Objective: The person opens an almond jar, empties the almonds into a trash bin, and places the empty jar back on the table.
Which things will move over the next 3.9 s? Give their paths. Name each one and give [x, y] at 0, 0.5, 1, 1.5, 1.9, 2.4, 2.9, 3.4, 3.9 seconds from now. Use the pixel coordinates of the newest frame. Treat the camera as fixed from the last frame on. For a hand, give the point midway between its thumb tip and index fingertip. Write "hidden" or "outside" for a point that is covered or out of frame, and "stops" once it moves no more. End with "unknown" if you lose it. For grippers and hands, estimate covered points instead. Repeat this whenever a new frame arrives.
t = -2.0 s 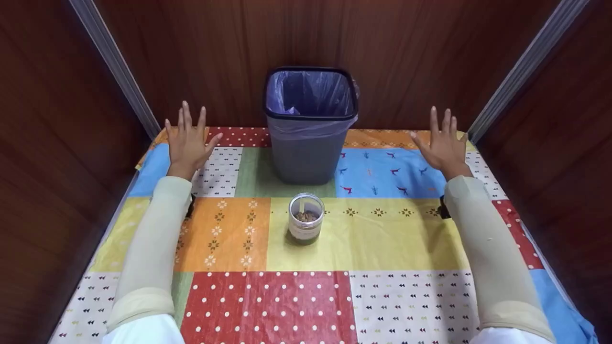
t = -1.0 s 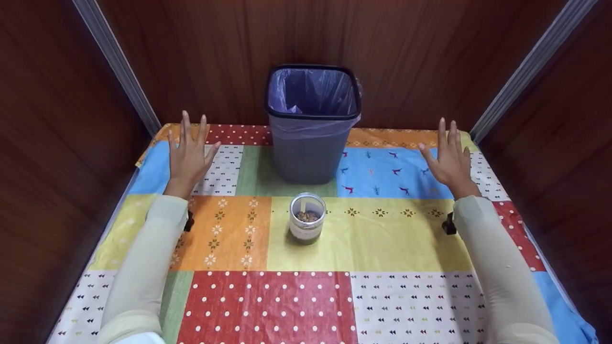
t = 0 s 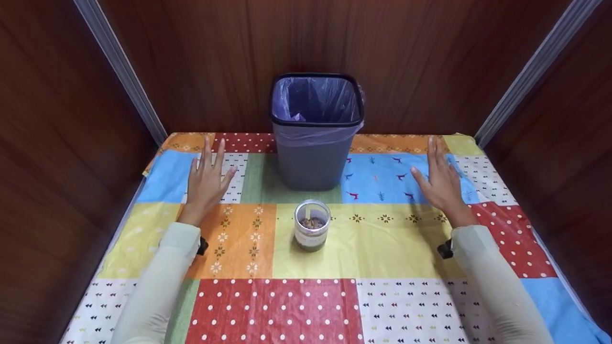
left hand: [235, 151] [240, 158] [249, 164] [255, 172] [258, 175] [264, 177] [274, 180] [286, 185] [296, 193]
right hand: [425, 151] [415, 164] [406, 172] [396, 178] [388, 183] [372, 193] [359, 203] [348, 208] [340, 214]

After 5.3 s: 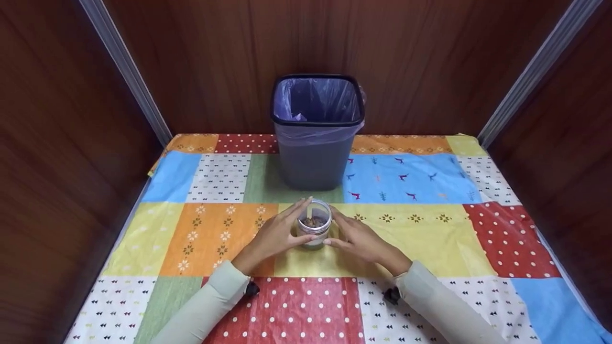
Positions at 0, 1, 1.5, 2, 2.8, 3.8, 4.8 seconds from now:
clear almond jar with white and green label: [314, 229] [316, 231] [323, 225] [328, 221] [327, 216] [331, 207] [333, 206]
round transparent jar lid: [315, 214] [316, 215] [319, 210] [323, 206] [321, 202] [318, 188] [321, 187]
left hand: [318, 214] [319, 212] [323, 209] [327, 205] [326, 199] [322, 187] [325, 185]
right hand: [330, 219] [330, 218] [333, 216] [335, 211] [334, 206] [337, 202] [340, 200]

